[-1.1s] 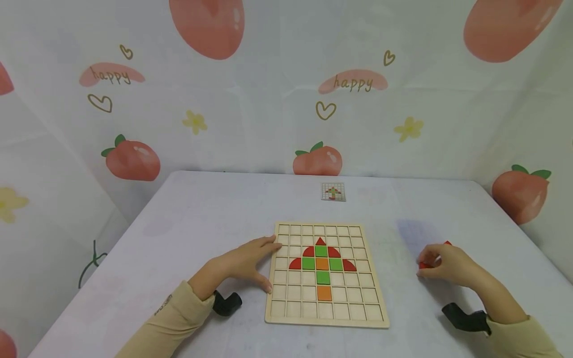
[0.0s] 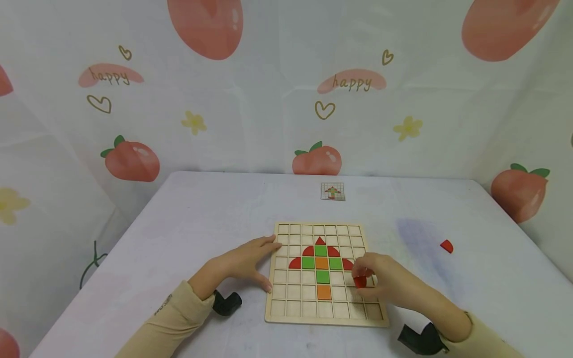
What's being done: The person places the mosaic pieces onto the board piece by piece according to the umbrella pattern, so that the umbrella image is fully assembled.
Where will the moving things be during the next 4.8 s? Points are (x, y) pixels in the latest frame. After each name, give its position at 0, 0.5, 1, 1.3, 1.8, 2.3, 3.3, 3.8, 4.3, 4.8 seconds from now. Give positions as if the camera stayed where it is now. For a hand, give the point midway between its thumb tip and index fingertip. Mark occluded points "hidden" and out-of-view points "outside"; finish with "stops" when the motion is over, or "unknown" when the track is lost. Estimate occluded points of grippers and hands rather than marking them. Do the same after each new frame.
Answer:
red quarter-circle mosaic piece: (360, 282) (336, 303) (327, 307) stops
red quarter-circle mosaic piece: (447, 246) (447, 246) (447, 246) (447, 246) (447, 246) hidden hidden (435, 235) (389, 240) (353, 263)
right hand: (353, 291) (329, 312) (319, 318) (317, 317) (332, 294) (405, 244) unknown

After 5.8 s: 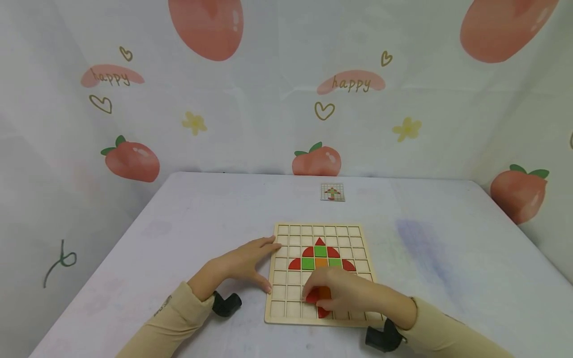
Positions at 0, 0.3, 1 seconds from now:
red quarter-circle mosaic piece: (312, 296) (310, 306) (311, 308)

